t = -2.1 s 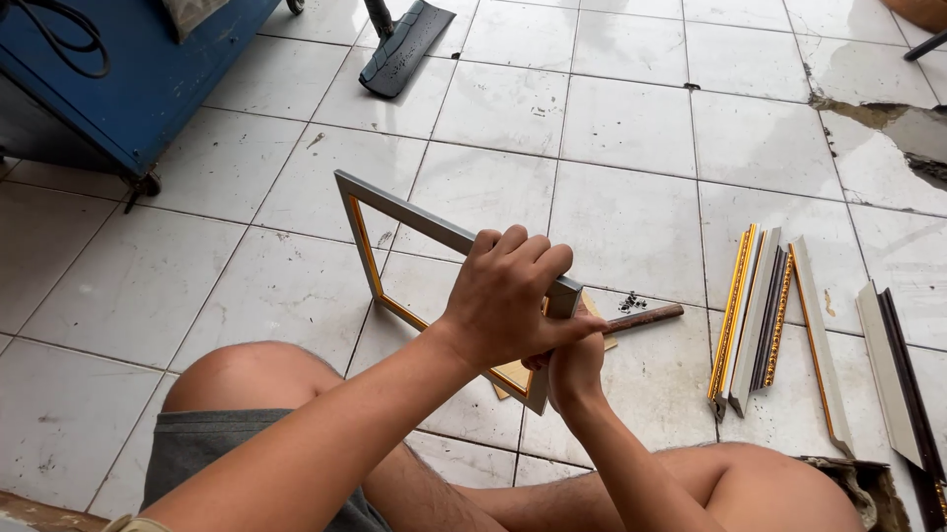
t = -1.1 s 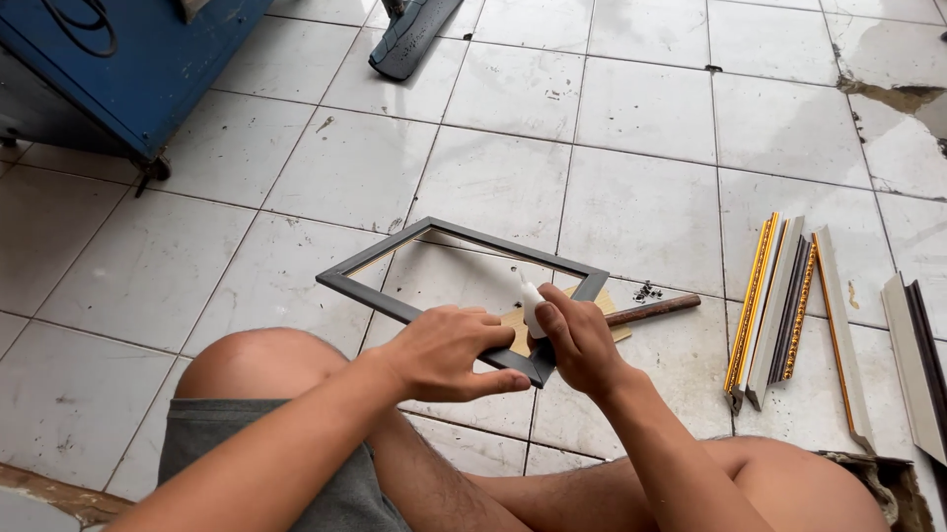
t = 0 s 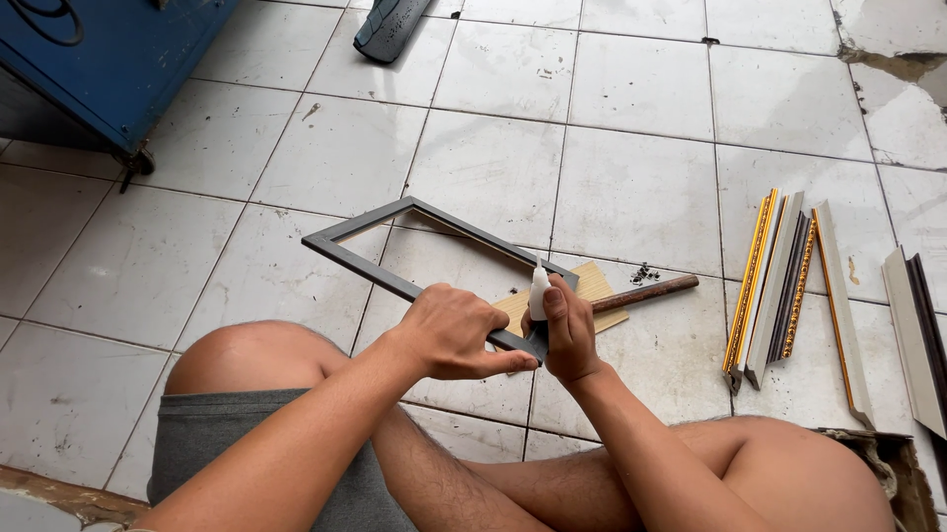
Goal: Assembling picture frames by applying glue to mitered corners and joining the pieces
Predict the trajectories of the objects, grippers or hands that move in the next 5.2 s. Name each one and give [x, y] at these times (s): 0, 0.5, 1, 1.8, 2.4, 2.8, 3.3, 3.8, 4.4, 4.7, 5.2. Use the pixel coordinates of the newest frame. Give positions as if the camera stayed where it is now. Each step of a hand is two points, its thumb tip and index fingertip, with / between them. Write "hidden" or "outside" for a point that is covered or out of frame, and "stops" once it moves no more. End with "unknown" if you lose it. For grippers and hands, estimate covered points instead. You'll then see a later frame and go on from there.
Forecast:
grey picture frame with gold inner trim: [447, 275] [430, 259] [429, 258] [428, 258] [426, 259] [427, 257] [431, 255] [456, 264] [468, 310] [466, 324] [463, 325]
small white glue bottle: [539, 293] [563, 275] [573, 321] [569, 318] [564, 317] [565, 316] [635, 271] [634, 274] stops
left hand: [528, 361]/[476, 348] [514, 331]/[461, 328] [513, 331]/[463, 331] [511, 334]/[464, 332] [511, 332]/[464, 333] [510, 333]/[464, 332] [518, 324]/[475, 315] [583, 213]/[512, 250] [577, 207]/[531, 257] [565, 221]/[530, 277] [564, 229]/[529, 284]
right hand: [552, 286]/[529, 310] [558, 278]/[552, 292] [573, 331]/[580, 344] [567, 330]/[582, 344] [565, 329]/[582, 342] [563, 325]/[577, 340] [618, 280]/[636, 272] [611, 227]/[558, 241] [593, 246]/[591, 290] [588, 258]/[587, 299] [589, 259]/[584, 299]

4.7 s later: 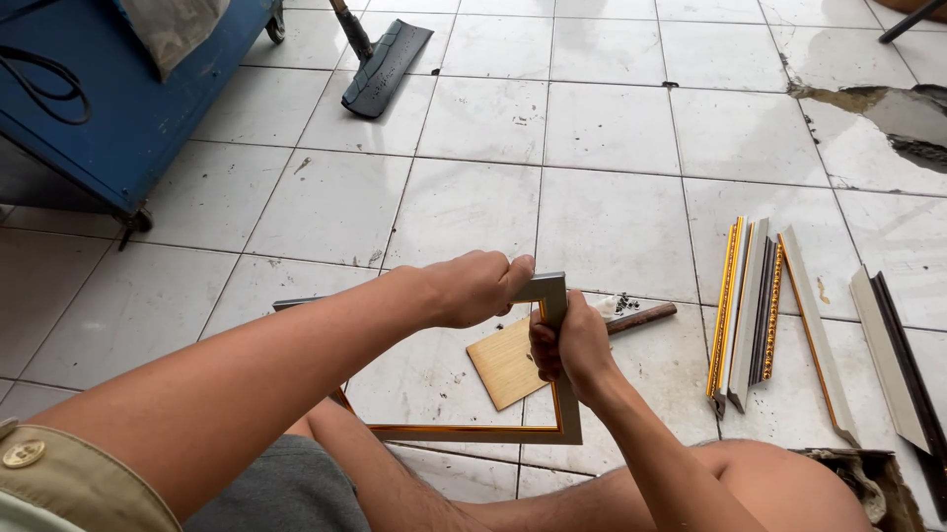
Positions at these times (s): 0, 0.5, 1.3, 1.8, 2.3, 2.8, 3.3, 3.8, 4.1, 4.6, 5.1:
grey picture frame with gold inner trim: [441, 364] [438, 365] [440, 359] [441, 352] [450, 342] stops
left hand: [529, 257]/[501, 313] [527, 265]/[500, 320] [537, 261]/[506, 312] [546, 253]/[512, 302] [547, 256]/[510, 304] [548, 255]/[511, 306] [548, 257]/[510, 307] [550, 253]/[513, 306] [549, 255]/[510, 306] [545, 253]/[498, 306] [548, 249]/[519, 293]
right hand: [556, 291]/[558, 331] [558, 291]/[556, 331] [566, 285]/[562, 327] [569, 281]/[562, 322] [574, 280]/[562, 320] [572, 282]/[560, 323] [572, 282]/[559, 323] [575, 283]/[560, 323] [572, 285]/[560, 325] [568, 289]/[543, 335] [559, 291]/[549, 329]

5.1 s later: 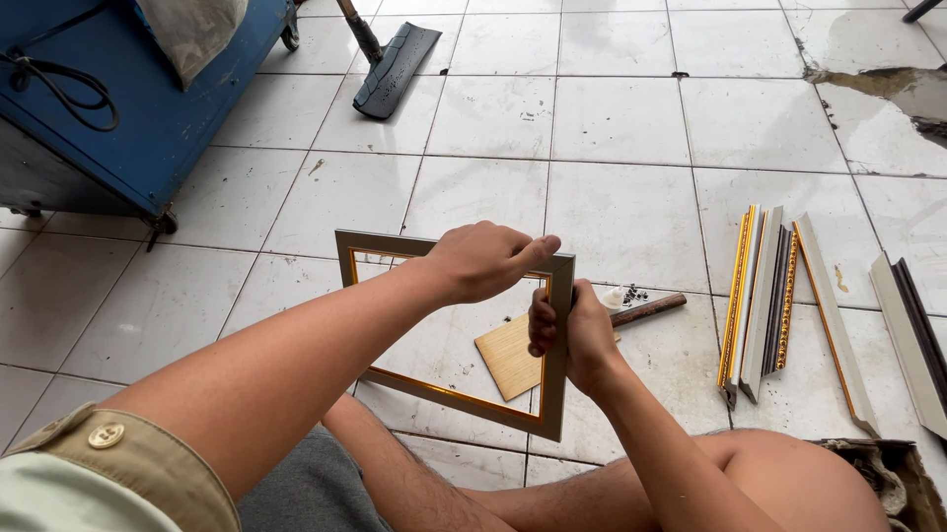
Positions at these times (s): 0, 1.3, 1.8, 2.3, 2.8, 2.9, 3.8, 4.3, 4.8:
grey picture frame with gold inner trim: [454, 328] [442, 292] [447, 292] [457, 281] [476, 233] [474, 241] [501, 264] [493, 264] [492, 275]
left hand: [549, 236]/[524, 281] [553, 259]/[524, 280] [559, 254]/[527, 280] [562, 256]/[536, 273] [550, 260]/[516, 262] [547, 283]/[515, 298] [572, 356]/[522, 355] [568, 354]/[521, 355] [560, 366]/[535, 330]
right hand: [563, 278]/[554, 316] [567, 285]/[541, 320] [594, 263]/[549, 313] [606, 253]/[535, 283] [568, 267]/[540, 247] [558, 285]/[533, 255] [576, 270]/[564, 279] [578, 269]/[557, 280] [581, 288]/[555, 292]

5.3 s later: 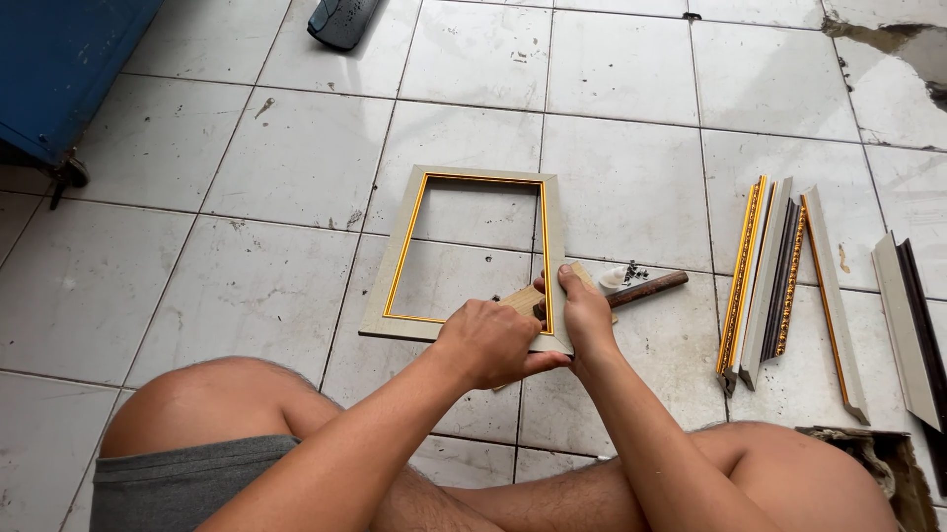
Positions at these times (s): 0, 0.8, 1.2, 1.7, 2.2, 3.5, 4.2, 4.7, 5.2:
grey picture frame with gold inner trim: [475, 254] [467, 245] [462, 242] stops
small white glue bottle: [613, 278] [617, 277] [601, 315] [599, 334] [600, 333] [605, 334] [606, 357] stops
left hand: [565, 358]/[515, 350] [558, 342]/[511, 342] [551, 339]/[508, 341] stops
right hand: [568, 273]/[548, 278] [607, 281]/[611, 269] [597, 333]/[604, 349] [595, 350]/[615, 370] [594, 350]/[622, 369] [596, 352]/[631, 368] [577, 299]/[586, 305] [592, 274]/[593, 291] [550, 305]/[574, 350]

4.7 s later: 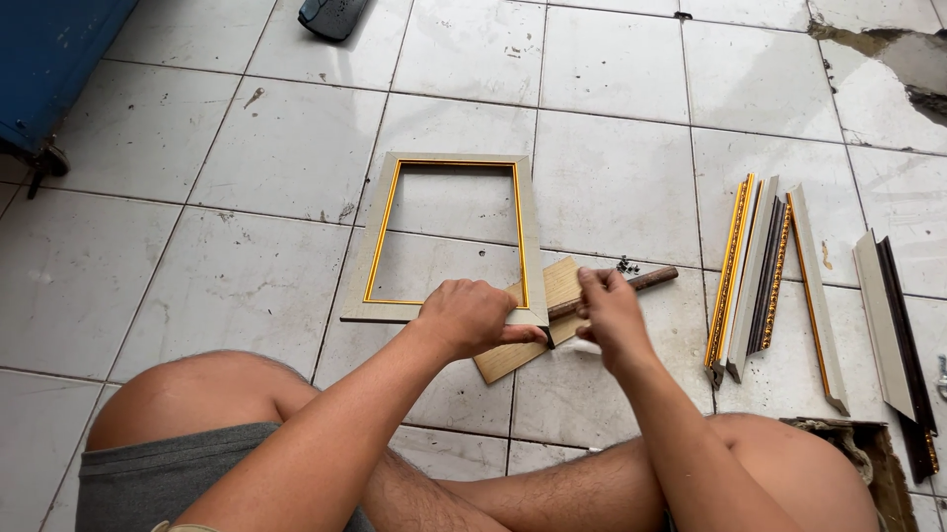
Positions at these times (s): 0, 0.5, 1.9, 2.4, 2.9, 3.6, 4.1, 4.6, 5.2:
grey picture frame with gold inner trim: [451, 233] [451, 233] [490, 243] [486, 240] [486, 242] [509, 204] [513, 191] [507, 190] [543, 150]
left hand: [541, 334]/[498, 328] [540, 334]/[497, 329] [556, 359]/[505, 349] [562, 351]/[515, 346] [568, 350]/[518, 345] [563, 352]/[524, 330] [566, 351]/[529, 324] [572, 354]/[527, 327] [586, 333]/[546, 279]
right hand: [581, 266]/[581, 284] [540, 296]/[563, 339] [574, 266]/[556, 272] [590, 258]/[549, 264] [584, 246]/[547, 251] [605, 226]/[574, 237] [613, 224]/[578, 231] [613, 225]/[575, 232] [621, 218]/[576, 209]

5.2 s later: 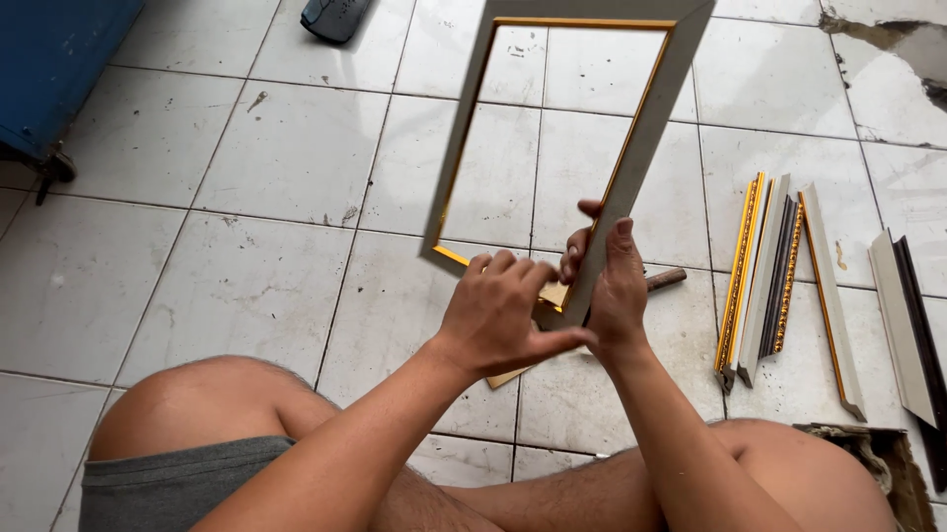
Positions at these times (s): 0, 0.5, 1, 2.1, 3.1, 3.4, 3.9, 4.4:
grey picture frame with gold inner trim: [547, 148] [466, 157] [472, 143] [516, 275] [493, 192] [496, 188] [489, 189] [488, 192]
small hammer with brown wooden handle: [654, 281] [654, 281] [654, 281] [654, 281] [614, 297] [616, 293] [573, 404] [544, 434]
left hand: [593, 338]/[551, 281] [498, 225]/[495, 212] [451, 222]/[461, 214] [419, 254]/[420, 257] [495, 290]/[521, 274] [483, 289]/[511, 274] [476, 287]/[500, 277] [477, 287]/[500, 273]
right hand: [630, 218]/[583, 208] [568, 231]/[550, 194] [547, 256]/[532, 302] [620, 301]/[609, 343] [598, 331]/[580, 302] [588, 323]/[577, 303] [539, 424]/[526, 416] [537, 372]/[533, 324]

